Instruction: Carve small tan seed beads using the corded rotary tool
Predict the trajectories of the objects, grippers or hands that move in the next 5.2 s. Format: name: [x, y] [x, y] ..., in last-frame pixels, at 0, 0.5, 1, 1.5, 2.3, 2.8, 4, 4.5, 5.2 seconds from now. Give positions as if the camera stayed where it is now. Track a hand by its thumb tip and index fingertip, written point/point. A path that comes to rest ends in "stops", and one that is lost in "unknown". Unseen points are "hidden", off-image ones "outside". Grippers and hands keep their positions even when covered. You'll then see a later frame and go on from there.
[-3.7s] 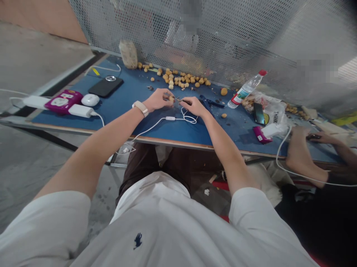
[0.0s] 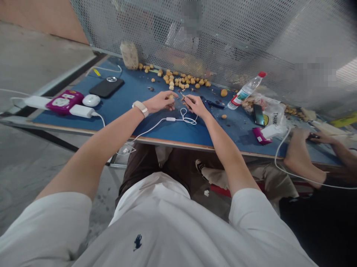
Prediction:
left hand: [174, 102]/[177, 99] [171, 92]/[172, 94] [175, 93]/[175, 95] [177, 95]/[174, 94] [177, 94]/[174, 95] [174, 94]/[175, 96] [175, 96]/[175, 96] [177, 96]/[175, 95] [175, 98]/[175, 95]

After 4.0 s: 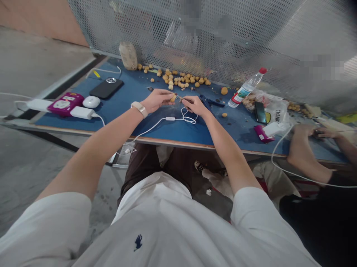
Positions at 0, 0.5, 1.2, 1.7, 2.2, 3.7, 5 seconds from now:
left hand: [175, 95]/[174, 96] [176, 95]/[174, 95] [174, 98]/[174, 94] [176, 98]/[174, 95] [175, 98]/[175, 94] [173, 97]/[174, 95] [175, 103]/[175, 93]

